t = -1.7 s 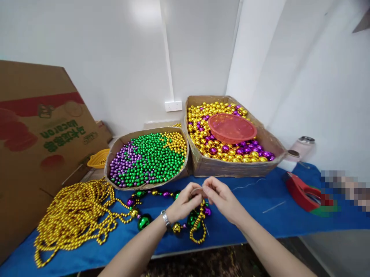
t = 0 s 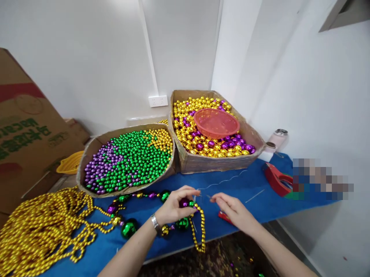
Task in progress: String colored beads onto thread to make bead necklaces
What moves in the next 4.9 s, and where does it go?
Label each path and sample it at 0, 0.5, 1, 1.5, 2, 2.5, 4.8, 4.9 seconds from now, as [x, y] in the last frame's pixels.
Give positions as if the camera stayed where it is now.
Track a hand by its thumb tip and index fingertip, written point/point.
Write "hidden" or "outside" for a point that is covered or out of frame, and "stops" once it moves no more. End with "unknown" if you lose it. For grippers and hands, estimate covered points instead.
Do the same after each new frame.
pink thread snips: [212, 200] [243, 202] stops
red lighter: [224, 217] [225, 216] [207, 199] [199, 201] [198, 201] [221, 203] [227, 207] [227, 207]
left hand: [196, 211]/[200, 192] [194, 208]/[195, 185] [195, 214]/[197, 186] [196, 217]/[197, 188] [196, 217]/[197, 187] [194, 198]/[193, 169] outside/[246, 257] outside
right hand: [216, 197]/[211, 200] [227, 216]/[225, 209] [207, 199]/[207, 206] [199, 195]/[201, 203] [197, 198]/[202, 202] [218, 202]/[220, 204] unknown

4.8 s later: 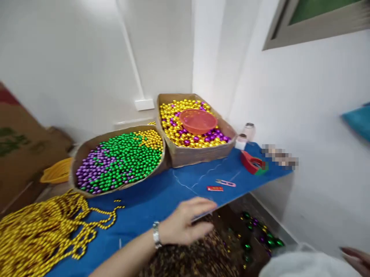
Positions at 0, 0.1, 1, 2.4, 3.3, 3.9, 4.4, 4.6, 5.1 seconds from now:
long gold bead strand: [43, 231] [43, 231] [40, 235] [11, 242] [25, 213] [66, 198] [60, 198] [56, 202] [55, 202]
white thread with short run of gold beads: [194, 183] [194, 183] hidden hidden [165, 177] [188, 180] [184, 184] [184, 184] [189, 186]
left hand: [215, 226]/[223, 205] [237, 260]/[246, 233] [119, 197]/[120, 196] [85, 214]/[94, 217] [151, 193]/[154, 196] [165, 187]/[165, 192] [158, 186]/[159, 190] [153, 188]/[154, 192] [157, 185]/[158, 191]

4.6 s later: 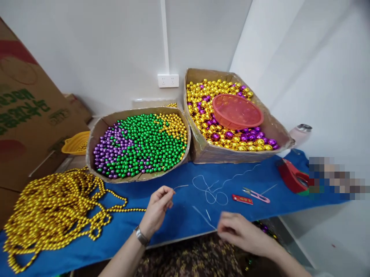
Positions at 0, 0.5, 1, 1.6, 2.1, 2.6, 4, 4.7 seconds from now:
long gold bead strand: [55, 208] [53, 209] [48, 217] [44, 218] [43, 218] [44, 218] [39, 229] [36, 229]
white thread with short run of gold beads: [209, 192] [209, 188] [201, 189] [195, 199] [196, 192] [201, 190] [201, 193] [198, 194]
left hand: [173, 191]/[174, 195] [179, 189]/[179, 194] [182, 193]/[180, 199] [176, 196]/[174, 203] [175, 195]/[174, 201] [175, 197]/[176, 201] [177, 205]/[177, 209] [172, 205]/[173, 209]
right hand: [221, 231]/[221, 237] [216, 184]/[213, 183] [189, 198]/[183, 199] [192, 192]/[182, 186] [185, 195]/[182, 196] [180, 197]/[177, 200] [178, 214]/[175, 203] [181, 208]/[177, 208]

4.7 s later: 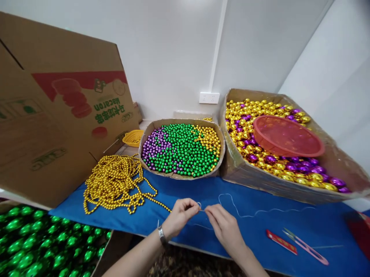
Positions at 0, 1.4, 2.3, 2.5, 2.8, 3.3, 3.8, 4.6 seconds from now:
long gold bead strand: [115, 183] [111, 186] [105, 190] [112, 185] [117, 183] [120, 181] [118, 182] [116, 184]
white thread with short run of gold beads: [227, 206] [229, 209] [223, 209] [224, 215] [231, 220] [229, 221] [226, 225] [208, 200]
left hand: [201, 205]/[200, 210] [199, 207]/[200, 212] [172, 211]/[174, 211] [165, 217]/[165, 217] [162, 227]/[164, 227] [160, 223]/[161, 223] [156, 222]/[160, 222] [177, 200]/[173, 203]
right hand: [208, 212]/[203, 212] [217, 199]/[215, 200] [231, 206]/[233, 203] [238, 220]/[238, 220] [234, 230]/[234, 233] [235, 235]/[235, 238] [236, 238]/[235, 237] [216, 197]/[211, 189]

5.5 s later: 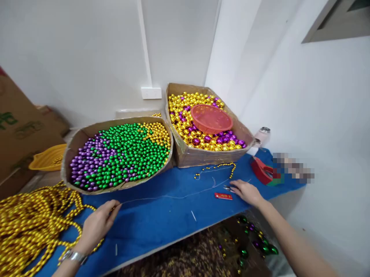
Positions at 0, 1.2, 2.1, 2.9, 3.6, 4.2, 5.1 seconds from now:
pink thread snips: [231, 189] [193, 188] [265, 272] [260, 236] [263, 214] [240, 201] [242, 202]
long gold bead strand: [38, 227] [2, 245] [35, 236] stops
white thread with short run of gold beads: [219, 168] [219, 168] [221, 169] [221, 168] [225, 167] [215, 172] [212, 172]
left hand: [121, 207]/[121, 206] [128, 200]/[128, 201] [229, 234]/[229, 235] [237, 226]/[235, 228] [231, 200]/[230, 205] [175, 172]/[173, 171] [196, 199]/[196, 202]
right hand: [234, 185]/[232, 182] [190, 190]/[189, 186] outside [250, 238]/[246, 233] [252, 216]/[247, 208] [229, 202]/[231, 198] [238, 187]/[235, 184]

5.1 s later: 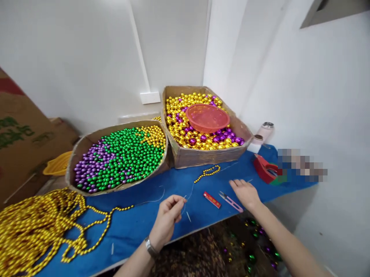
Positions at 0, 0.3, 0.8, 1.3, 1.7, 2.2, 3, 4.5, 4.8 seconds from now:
long beading needle: [248, 182] [248, 182] [200, 205] [194, 206] [193, 207] [193, 206] [191, 209] [188, 173] [165, 182]
white thread with short run of gold beads: [207, 173] [207, 173] [208, 174] [207, 174] [208, 174] [207, 173] [207, 173] [204, 176] [202, 179]
left hand: [184, 200]/[185, 203] [185, 201]/[186, 204] [188, 206]/[191, 206] [187, 207]/[191, 207] [187, 209]/[191, 208] [187, 209]/[191, 208] [188, 206]/[191, 208] [130, 173]/[133, 174] [134, 174]/[136, 172]
right hand: [236, 188]/[233, 185] [238, 192]/[239, 188] [206, 210]/[199, 208] [199, 211]/[195, 210] [198, 212]/[193, 211] [198, 212]/[193, 211] [194, 213]/[190, 214] [185, 179]/[183, 178] [175, 193]/[170, 192]

